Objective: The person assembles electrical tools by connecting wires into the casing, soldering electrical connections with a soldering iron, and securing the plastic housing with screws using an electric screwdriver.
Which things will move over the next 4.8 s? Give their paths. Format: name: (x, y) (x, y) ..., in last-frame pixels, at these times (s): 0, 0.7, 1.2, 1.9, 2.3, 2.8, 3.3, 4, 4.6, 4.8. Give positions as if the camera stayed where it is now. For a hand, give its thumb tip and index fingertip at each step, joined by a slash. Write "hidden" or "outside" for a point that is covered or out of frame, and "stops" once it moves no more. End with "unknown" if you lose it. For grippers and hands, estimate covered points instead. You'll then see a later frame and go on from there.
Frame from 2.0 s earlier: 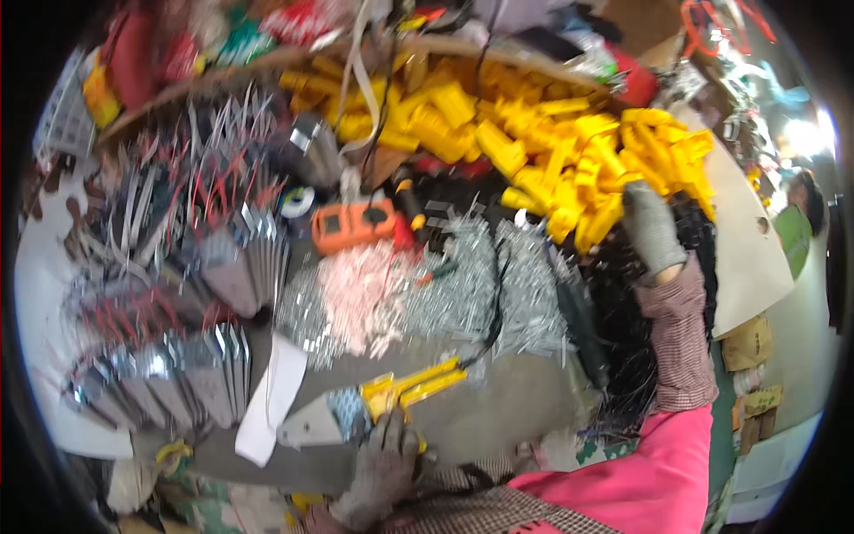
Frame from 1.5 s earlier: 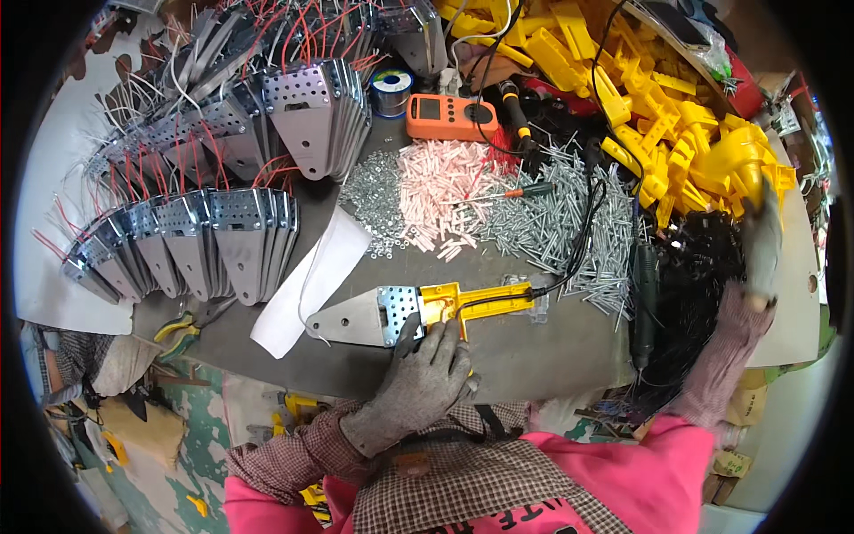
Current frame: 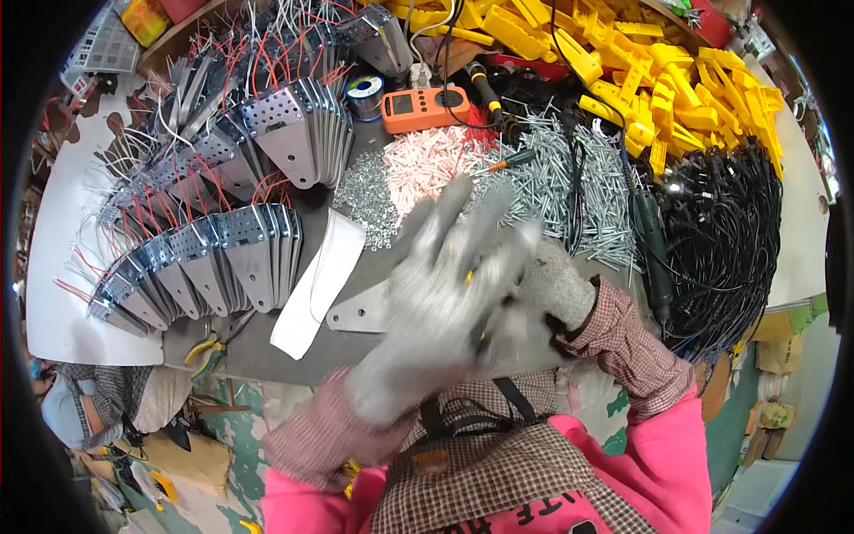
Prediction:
heating tool with metal plate, yellow handle and black cord: (374, 310) (374, 310) (426, 295) (441, 300) (441, 300) (434, 299) (434, 304) (432, 314) (402, 292) (435, 311)
yellow plastic housing cover: hidden (454, 291) (455, 299) (460, 301) (460, 301) (457, 302) (460, 304) (455, 317) (458, 347) (457, 313)
left hand: (521, 303)/(528, 232) (459, 184)/(459, 168) (429, 363)/(456, 331) (459, 223)/(463, 197) (478, 188)/(477, 178) (461, 229)/(464, 214) (471, 240)/(485, 228) (501, 269)/(512, 258) (496, 299)/(513, 279) (497, 237)/(498, 220)
right hand: (489, 269)/(491, 258) (488, 184)/(489, 177) (492, 355)/(483, 349) (494, 220)/(489, 200) (502, 188)/(502, 180) (550, 296)/(555, 282) (522, 299)/(527, 288) (525, 300)/(528, 291) (528, 299)/(530, 289) (520, 302)/(522, 284)

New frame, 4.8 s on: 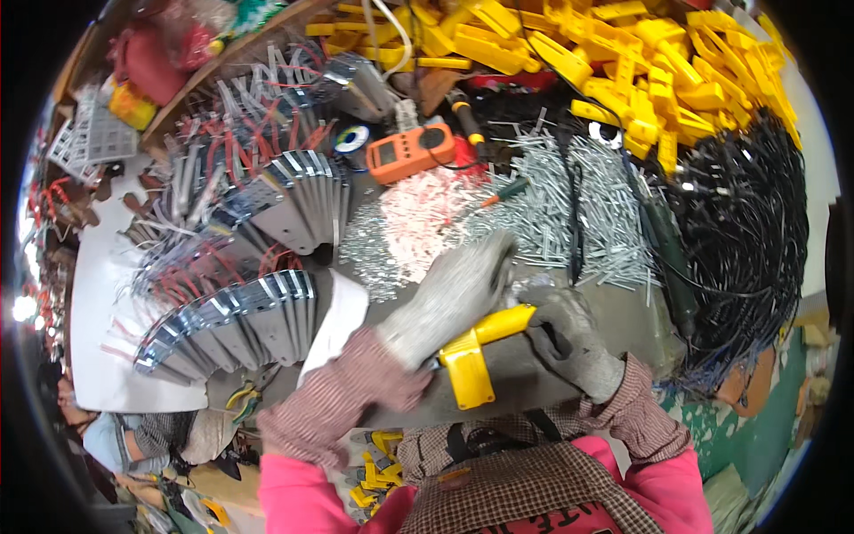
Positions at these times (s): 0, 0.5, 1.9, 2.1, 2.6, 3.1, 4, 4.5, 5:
heating tool with metal plate, yellow handle and black cord: (451, 350) (439, 340) (442, 343) (433, 344) (437, 339) (437, 339) (453, 353) (460, 343) (459, 349)
left hand: (504, 272)/(504, 254) (482, 222)/(480, 204) (442, 317)/(457, 300) (415, 337)/(431, 307) (516, 242)/(528, 226) (452, 292)/(474, 260) (472, 333)/(500, 294) (467, 331)/(470, 308) (483, 360)/(480, 309)
right hand: (534, 335)/(532, 319) (525, 336)/(518, 297) (531, 334)/(522, 302) (552, 339)/(547, 311) (613, 285)/(612, 269) (597, 352)/(591, 343) (498, 375)/(484, 356) (497, 374)/(487, 365) (661, 302)/(674, 276)

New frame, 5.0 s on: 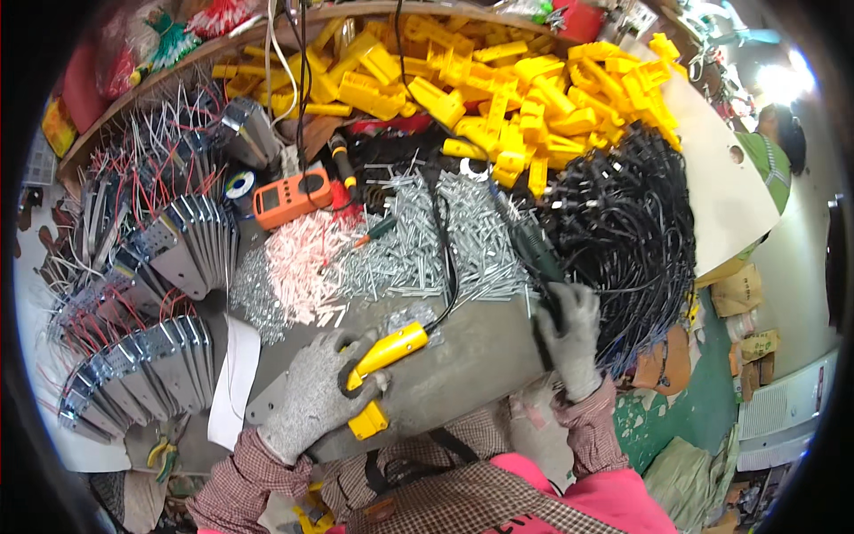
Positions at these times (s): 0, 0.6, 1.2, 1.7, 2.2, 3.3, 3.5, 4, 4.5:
heating tool with metal plate, yellow handle and black cord: (358, 379) (335, 366) (337, 373) (344, 381) (342, 386) (356, 344) (362, 337) (365, 350) (367, 372)
yellow plastic housing cover: (371, 368) (386, 411) (392, 423) (406, 432) (404, 436) (422, 391) (424, 383) (409, 386) (393, 388)
dark green electric screwdriver: (542, 267) (555, 256) (474, 307) (433, 299) (426, 290) (299, 471) (416, 476) (371, 450) (255, 337)
left hand: (380, 384)/(369, 337) (417, 354)/(415, 307) (416, 353)/(414, 312) (413, 355)/(411, 318) (415, 350)/(405, 320) (420, 343)/(416, 330) (425, 329)/(417, 312) (422, 343)/(417, 320) (362, 392)/(346, 355)
right hand: (548, 309)/(557, 283) (623, 251)/(543, 170) (552, 360)/(477, 279) (509, 367)/(429, 298) (472, 299)/(425, 295) (344, 502)/(304, 410) (506, 527)/(430, 426) (441, 465)/(378, 423) (350, 383)/(295, 291)

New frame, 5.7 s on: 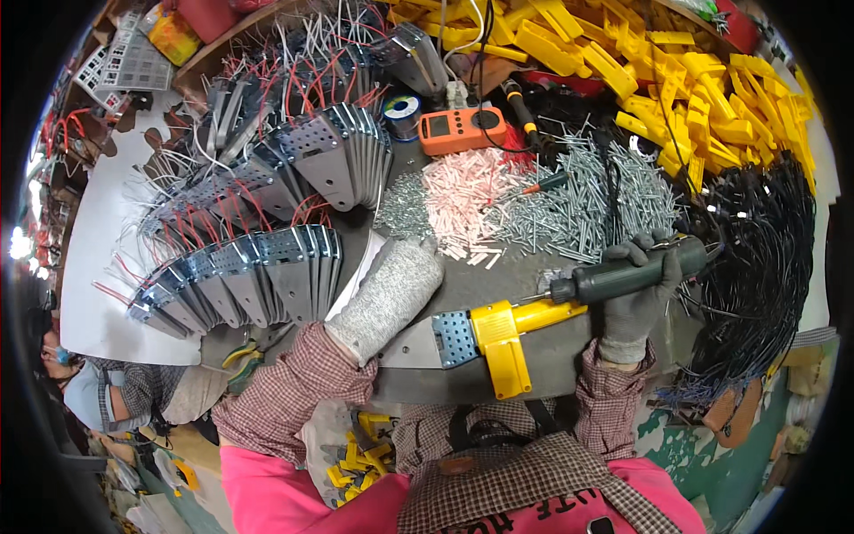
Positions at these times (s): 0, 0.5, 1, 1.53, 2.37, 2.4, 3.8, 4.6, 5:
dark green electric screwdriver: (630, 272) (632, 277) (633, 282) (620, 281) (621, 280) (621, 281) (619, 282) (637, 296) (637, 300)
left hand: (418, 276)/(417, 266) (458, 342)/(446, 324) (456, 340)/(446, 324) (462, 345)/(452, 327) (462, 340)/(458, 321) (462, 340)/(459, 321) (460, 343)/(463, 326) (462, 245)/(457, 232) (451, 248)/(436, 235)
right hand: (672, 256)/(662, 234) (674, 257)/(664, 236) (680, 258)/(668, 238) (670, 255)/(655, 245) (669, 256)/(654, 234) (667, 254)/(652, 231) (673, 256)/(652, 239) (688, 288)/(672, 258) (679, 285)/(666, 263)

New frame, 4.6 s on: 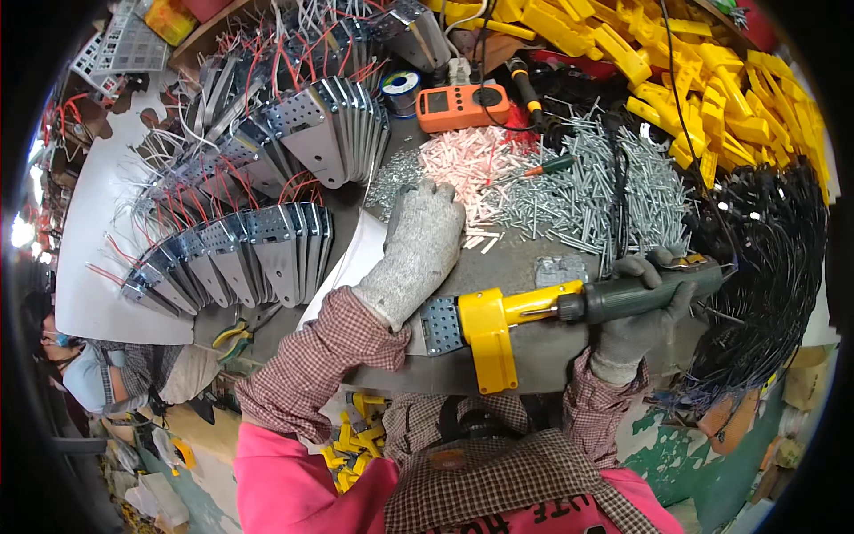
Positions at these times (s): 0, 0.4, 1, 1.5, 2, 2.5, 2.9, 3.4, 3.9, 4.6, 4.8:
heating tool with metal plate, yellow handle and black cord: (464, 318) (464, 318) (467, 316) (465, 316) (449, 309) (450, 315) (458, 310) (471, 329) (470, 296) (385, 347) (385, 347)
yellow plastic housing cover: (491, 326) (491, 326) (490, 323) (486, 322) (479, 316) (484, 321) (493, 316) (502, 341) (468, 271) (384, 316) (384, 316)
dark green electric screwdriver: (640, 291) (640, 295) (632, 303) (630, 305) (626, 307) (633, 319) (685, 284) hidden hidden (698, 295) (698, 295)
white strip of green dot stickers: (352, 262) (352, 262) (352, 262) (352, 262) (352, 262) (352, 262) (352, 262) (352, 262) (352, 262) (359, 300) (347, 288)
left hand: (456, 226)/(451, 212) (444, 229)/(428, 214) (445, 352)/(438, 340) (449, 353)/(443, 336) (439, 355)/(438, 339) (432, 362)/(434, 353) (425, 355)/(403, 316) (445, 366)/(437, 322) (447, 323)/(442, 283) (326, 305)/(334, 296) (355, 304)/(354, 280)
right hand: (696, 287)/(681, 253) (686, 283)/(674, 258) (688, 294)/(666, 272) (686, 295)/(660, 273) (670, 296)/(650, 281) (680, 318)/(649, 295) (692, 277)/(697, 245) (615, 120)/(629, 110) (497, 96)/(492, 87) (357, 271)/(380, 252) (358, 279)/(371, 249)

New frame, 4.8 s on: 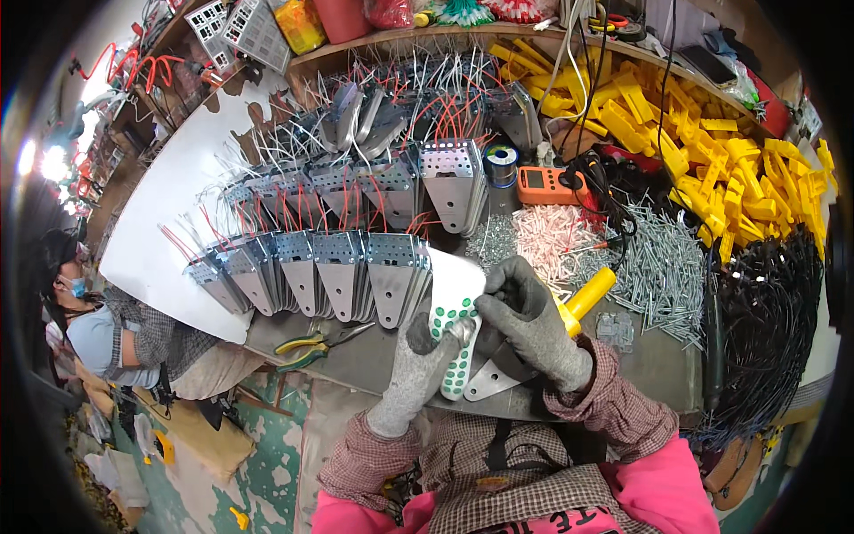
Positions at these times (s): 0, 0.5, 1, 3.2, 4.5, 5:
yellow plastic housing cover: (571, 312) (571, 312) (552, 303) hidden hidden hidden
white strip of green dot stickers: (455, 318) (448, 297) (457, 295) stops
left hand: (464, 331)/(459, 313) (468, 320)/(460, 304) (508, 405)/(519, 362) (330, 283)/(356, 257) (587, 383)/(594, 364) (591, 379)/(594, 363)
right hand: (482, 307)/(493, 286) (487, 317)/(484, 301) (542, 278)/(547, 273) (659, 412)/(651, 400) (686, 203)/(685, 191) (675, 196)/(677, 191)

